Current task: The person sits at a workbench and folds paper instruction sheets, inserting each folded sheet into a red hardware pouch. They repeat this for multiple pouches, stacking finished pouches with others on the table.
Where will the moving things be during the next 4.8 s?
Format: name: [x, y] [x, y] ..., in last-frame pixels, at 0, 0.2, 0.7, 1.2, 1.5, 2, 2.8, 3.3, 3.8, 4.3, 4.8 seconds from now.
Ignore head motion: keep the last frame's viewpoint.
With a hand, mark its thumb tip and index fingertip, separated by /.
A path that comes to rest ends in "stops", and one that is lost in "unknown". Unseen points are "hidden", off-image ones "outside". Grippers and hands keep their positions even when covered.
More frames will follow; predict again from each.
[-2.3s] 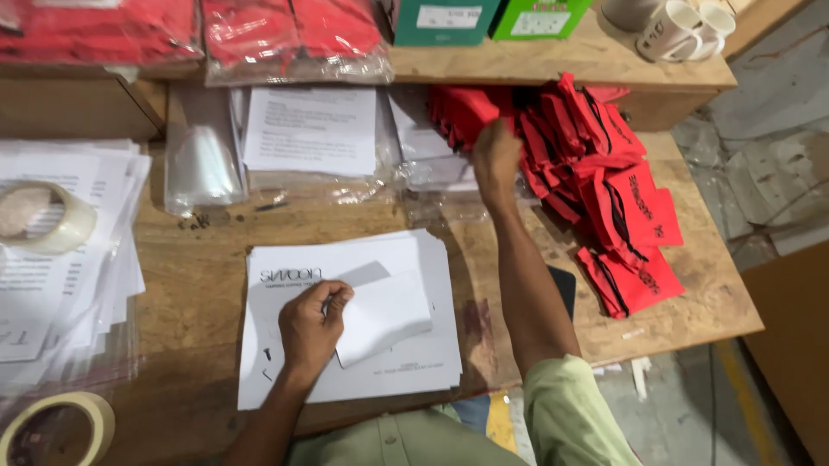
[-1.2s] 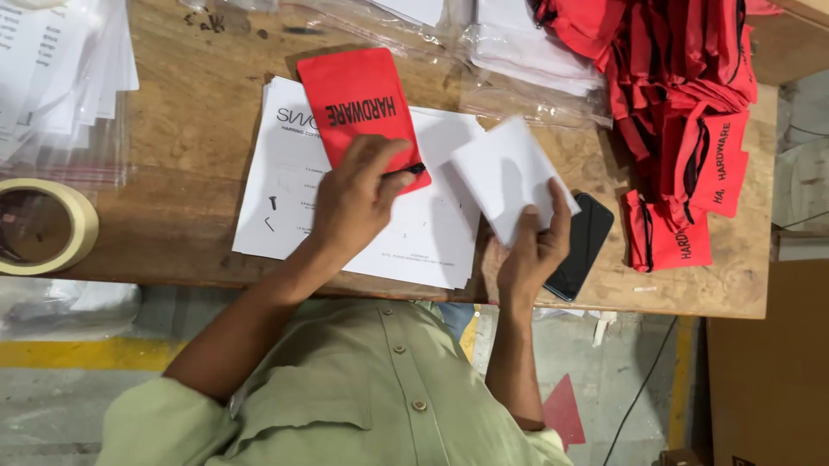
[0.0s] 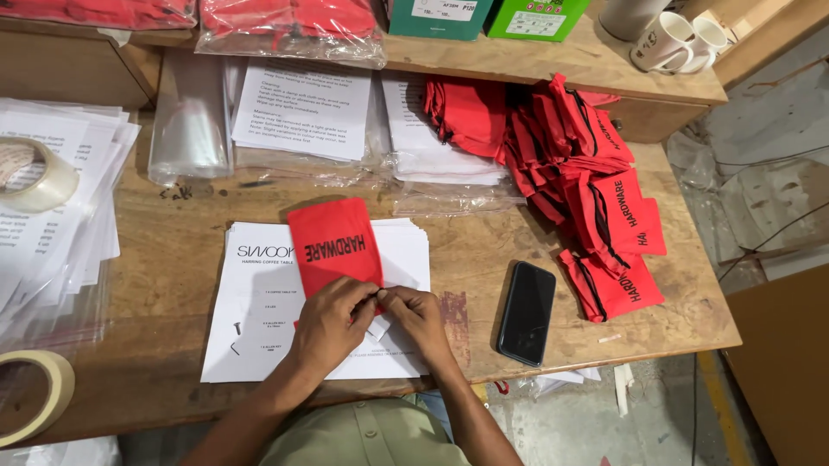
red hardware pouch: [337, 252] [333, 254] [338, 260] [318, 250] [313, 253] [310, 261] [325, 252] [340, 251] [338, 256] [355, 269] [393, 309]
small folded white paper: [383, 324] [382, 323] [386, 321] [433, 294] [409, 303] [391, 313] [392, 318] [395, 312] [391, 318] [392, 319] hidden
left hand: [372, 301]/[374, 287] [362, 307]/[361, 291] [361, 317]/[356, 287] [359, 279]/[358, 273] [357, 283]/[359, 273] [364, 278]/[360, 277] [368, 289]/[362, 287] [367, 304]/[366, 297] [367, 311]/[371, 296] [385, 324]/[390, 309] [398, 373]/[416, 361]
right hand: [386, 294]/[375, 304] [389, 293]/[380, 301] [391, 290]/[389, 290] [449, 329]/[452, 305] [419, 333]/[421, 308] [402, 339]/[395, 318] [394, 336]/[383, 317] [395, 316]/[387, 310] [405, 324]/[404, 309] [404, 315]/[426, 297] [425, 323]/[412, 300]

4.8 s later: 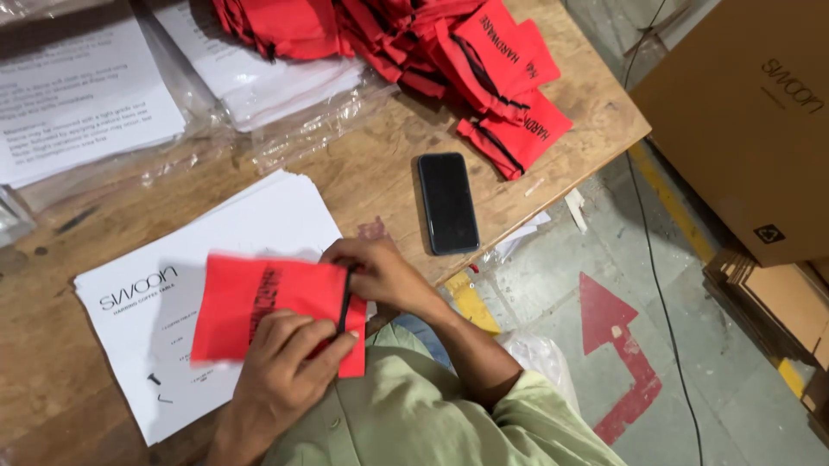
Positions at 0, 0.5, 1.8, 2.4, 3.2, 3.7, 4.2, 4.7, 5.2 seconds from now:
red hardware pouch: [278, 311] [536, 100] [455, 181] stops
Swoon coffee table instruction sheet: [207, 308] [207, 308] [214, 286] [207, 287] [230, 291] [222, 305] [201, 338] [239, 352] [201, 342]
Swoon care text sheet: [71, 104] [71, 104] [71, 104] [71, 104] [71, 104] [71, 104] [83, 119] [230, 183] [255, 201]
left hand: [337, 350]/[348, 333] [326, 334]/[336, 313] [314, 313]/[298, 310] [340, 286]/[326, 277] [279, 283]/[275, 305] [292, 286]/[283, 309] [286, 305]/[278, 327] [306, 311]/[275, 287] [280, 304]/[275, 286]
right hand: [352, 282]/[329, 265] [511, 140]/[524, 134] [350, 273]/[348, 251] [314, 315]/[325, 235] [423, 347]/[387, 243] [230, 127]/[200, 77] [218, 120]/[200, 115] [359, 162]/[362, 145] [380, 205]/[378, 187]

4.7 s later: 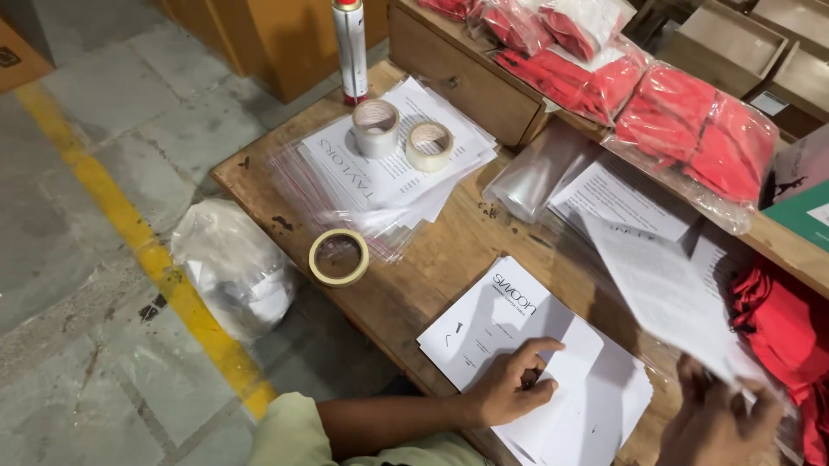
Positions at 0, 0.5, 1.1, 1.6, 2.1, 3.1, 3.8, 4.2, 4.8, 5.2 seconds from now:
Swoon coffee table instruction sheet: [525, 349] [503, 320] [557, 300] [546, 324] [583, 346] [618, 333] [601, 334] [569, 316] [565, 326] [560, 332]
Swoon care text sheet: [667, 295] [643, 316] [632, 323] [608, 423] hidden hidden hidden hidden hidden hidden
left hand: [551, 385]/[557, 350] [539, 359]/[550, 348] [561, 350]/[601, 334] [553, 403]/[590, 391] [587, 382]/[611, 350] [574, 280]/[587, 251] [563, 245]/[570, 231] [521, 242]/[527, 235] [515, 245]/[519, 240] [509, 245]/[515, 243]
right hand: [712, 379]/[734, 376] [675, 416]/[692, 408] [673, 407]/[688, 386] [647, 397]/[679, 389] [636, 425]/[648, 420] [663, 389]/[694, 380] [679, 406]/[719, 394] [604, 412]/[673, 387] [611, 421]/[663, 398] [606, 418]/[647, 398]

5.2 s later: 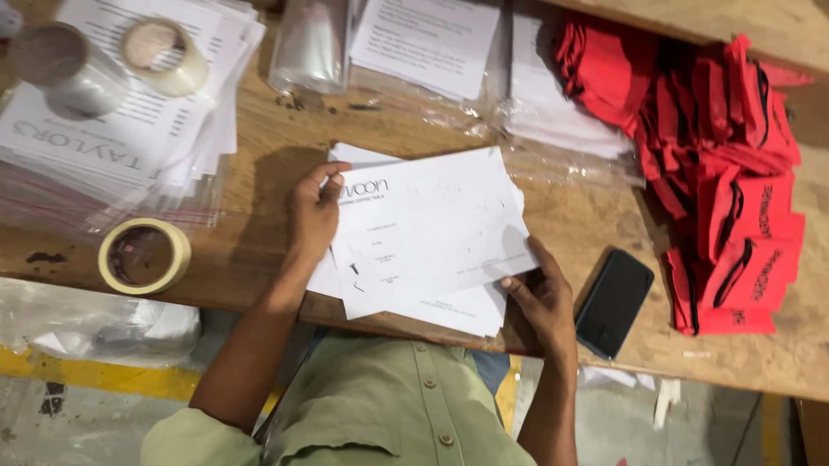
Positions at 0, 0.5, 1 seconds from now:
left hand: [340, 175]/[346, 168] [331, 182]/[334, 173] [326, 183]/[327, 174]

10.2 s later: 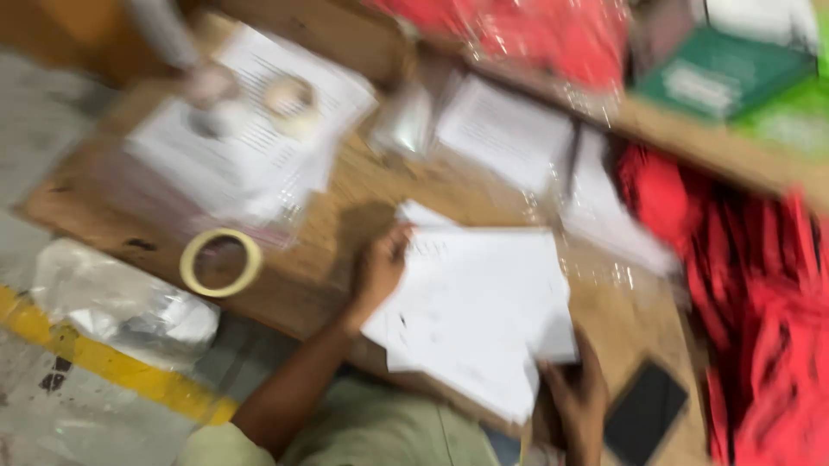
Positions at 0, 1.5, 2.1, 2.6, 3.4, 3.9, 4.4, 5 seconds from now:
Swoon coffee table instruction sheet: [477, 298] [467, 286] [456, 289] [449, 291] [451, 292] [451, 294] [456, 296] [458, 296]
left hand: [407, 244]/[414, 231] [419, 230]/[430, 223] [423, 238]/[434, 220] [422, 239]/[436, 228] [422, 236]/[438, 228] [420, 237]/[436, 225] [421, 240]/[425, 220] [421, 239]/[424, 221]
right hand: [546, 368]/[578, 334] [522, 346]/[521, 300] [446, 356]/[442, 315] [432, 364]/[433, 320] [433, 367]/[428, 322] [440, 300]/[469, 251] [451, 274]/[476, 243] [473, 376]/[493, 339]

